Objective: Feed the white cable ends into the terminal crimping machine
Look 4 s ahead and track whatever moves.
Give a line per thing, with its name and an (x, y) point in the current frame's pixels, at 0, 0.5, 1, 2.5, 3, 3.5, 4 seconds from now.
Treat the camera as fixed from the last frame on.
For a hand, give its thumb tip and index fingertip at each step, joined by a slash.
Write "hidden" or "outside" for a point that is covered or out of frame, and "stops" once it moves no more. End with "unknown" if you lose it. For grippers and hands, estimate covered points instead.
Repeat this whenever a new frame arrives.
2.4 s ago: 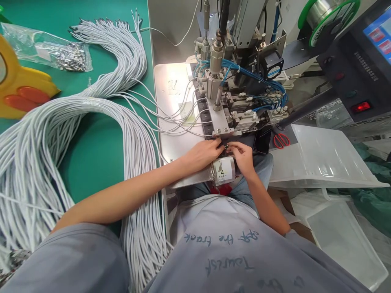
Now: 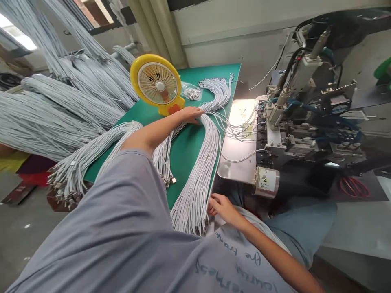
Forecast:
large bundle of white cables: (192, 116) (200, 110) (196, 111) (200, 108) stops
left hand: (198, 124)/(203, 114) (200, 114)/(197, 105) (169, 159)/(168, 138) (272, 155)/(276, 160) (271, 156)/(270, 161) (267, 159)/(269, 163) (258, 159)/(268, 160)
right hand: (207, 198)/(206, 204) (218, 183)/(214, 183) (221, 182)/(220, 189) (273, 153)/(273, 156) (277, 153)/(272, 157) (279, 155)/(274, 161) (276, 157)/(275, 160)

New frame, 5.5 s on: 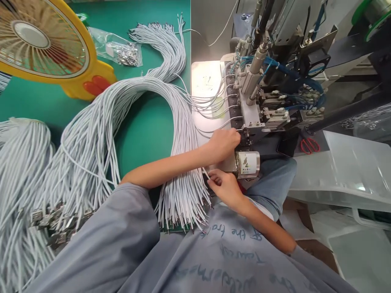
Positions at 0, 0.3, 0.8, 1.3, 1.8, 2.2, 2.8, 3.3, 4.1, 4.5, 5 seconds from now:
white cable: (238, 131) (232, 117) (232, 117) (232, 117) (232, 117) (232, 117) (232, 117) (232, 117) hidden hidden hidden
white cable: (206, 174) (253, 149) (254, 140) (252, 140) (250, 142) (247, 139) (247, 141) (245, 139) (237, 131) (242, 131) (232, 117)
white cable: hidden hidden hidden hidden hidden hidden hidden hidden (203, 172) (204, 172) (254, 144)
left hand: (232, 142)/(233, 142) (253, 148)/(251, 148) (251, 140)/(256, 142) (247, 139)/(246, 144) (244, 145)/(246, 147) (237, 143)/(243, 143) (239, 145)/(247, 142) (237, 145)/(239, 145) (230, 136)/(231, 137) (239, 140)/(236, 143) (253, 145)/(251, 145)
right hand: (210, 181)/(207, 177) (252, 153)/(254, 152) (258, 140)/(255, 142) (257, 139)/(252, 146) (256, 139)/(251, 145) (254, 139)/(252, 143) (252, 139)/(250, 142) (251, 138)/(251, 143) (203, 178)/(202, 173) (205, 179)/(202, 170) (252, 149)/(252, 147)

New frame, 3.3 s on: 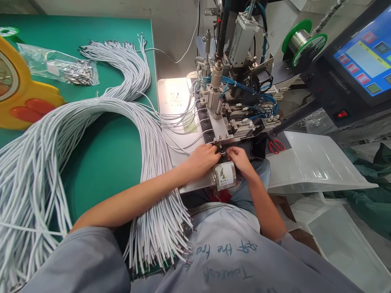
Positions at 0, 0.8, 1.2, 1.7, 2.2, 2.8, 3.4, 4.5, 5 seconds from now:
white cable: (221, 151) (213, 144) (217, 144) (205, 132) stops
white cable: hidden (181, 196) (181, 196) (227, 158) (228, 156) (228, 157) (227, 156) (223, 151) (222, 150)
left hand: (213, 158)/(216, 158) (205, 151)/(207, 151) (214, 154)/(212, 156) (227, 158)/(226, 157) (223, 157)/(227, 155) (225, 158)/(229, 161) (221, 157)/(223, 160) (215, 160)/(220, 156) (214, 159)/(219, 155)
right hand: (225, 150)/(227, 155) (183, 200)/(181, 195) (185, 201)/(181, 192) (226, 162)/(227, 160) (235, 152)/(228, 153) (231, 153)/(226, 155) (231, 152)/(228, 160) (227, 152)/(227, 154) (225, 150)/(227, 154)

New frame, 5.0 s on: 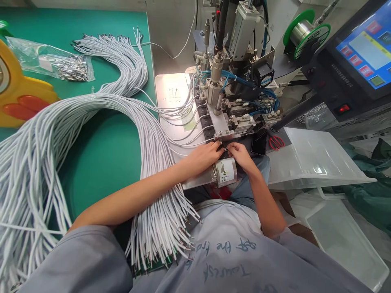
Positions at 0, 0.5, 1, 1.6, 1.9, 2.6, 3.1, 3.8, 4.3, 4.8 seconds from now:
white cable: (222, 146) (212, 141) (213, 141) (205, 128) stops
white cable: hidden hidden (184, 191) (227, 158) (231, 153) (229, 153) (228, 152) (224, 148) stops
left hand: (214, 155)/(219, 152) (204, 148)/(207, 147) (211, 149)/(209, 154) (229, 157)/(228, 157) (224, 153)/(230, 152) (225, 153)/(227, 158) (224, 151)/(224, 154) (212, 155)/(219, 153) stops
right hand: (225, 146)/(227, 151) (218, 167)/(215, 169) (193, 194)/(186, 185) (228, 162)/(226, 161) (237, 151)/(233, 148) (231, 150)/(229, 155) (233, 150)/(233, 159) (228, 147)/(227, 149) stops

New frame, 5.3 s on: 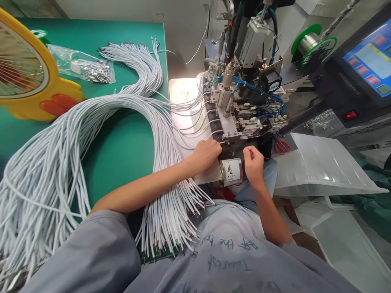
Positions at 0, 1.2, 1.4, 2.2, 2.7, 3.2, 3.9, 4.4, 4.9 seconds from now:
white cable: (220, 144) (214, 127) (214, 127) (214, 127) (214, 127) (214, 127) (214, 127) (214, 127) hidden
white cable: hidden (240, 155) (240, 154) (238, 154) (237, 153) (231, 147) (230, 146) (225, 149) (219, 140)
left hand: (212, 149)/(214, 151) (237, 156)/(239, 159) (237, 156)/(240, 159) (229, 157)/(236, 160) (229, 151)/(231, 153) (224, 152)/(225, 154) (223, 155)/(229, 151) (214, 154)/(214, 158) (213, 146)/(215, 148)
right hand: (242, 150)/(240, 157) (239, 155)/(238, 156) (241, 153)/(237, 154) (240, 153)/(238, 158) (240, 152)/(238, 160) (238, 148)/(234, 148) (234, 148)/(233, 151) (233, 147)/(234, 151) (207, 194)/(205, 195)

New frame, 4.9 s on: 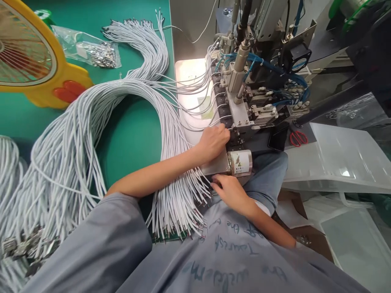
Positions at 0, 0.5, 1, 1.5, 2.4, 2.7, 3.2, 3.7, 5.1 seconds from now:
white cable: (211, 182) (252, 156) (252, 150) (249, 147) (248, 146) (240, 138) (239, 139) (239, 139) (234, 140)
left hand: (222, 136)/(223, 138) (253, 158)/(251, 158) (249, 151)/(252, 156) (246, 149)/(246, 154) (243, 148)/(245, 151) (230, 144)/(234, 145) (233, 145)/(237, 144) (232, 145)/(237, 144) (224, 144)/(224, 148)
right hand: (214, 184)/(211, 185) (253, 158)/(252, 158) (256, 149)/(253, 145) (254, 148)/(248, 148) (252, 142)/(247, 149) (248, 139)/(244, 140) (244, 139)/(243, 141) (244, 140)/(244, 142) (251, 141)/(242, 142)

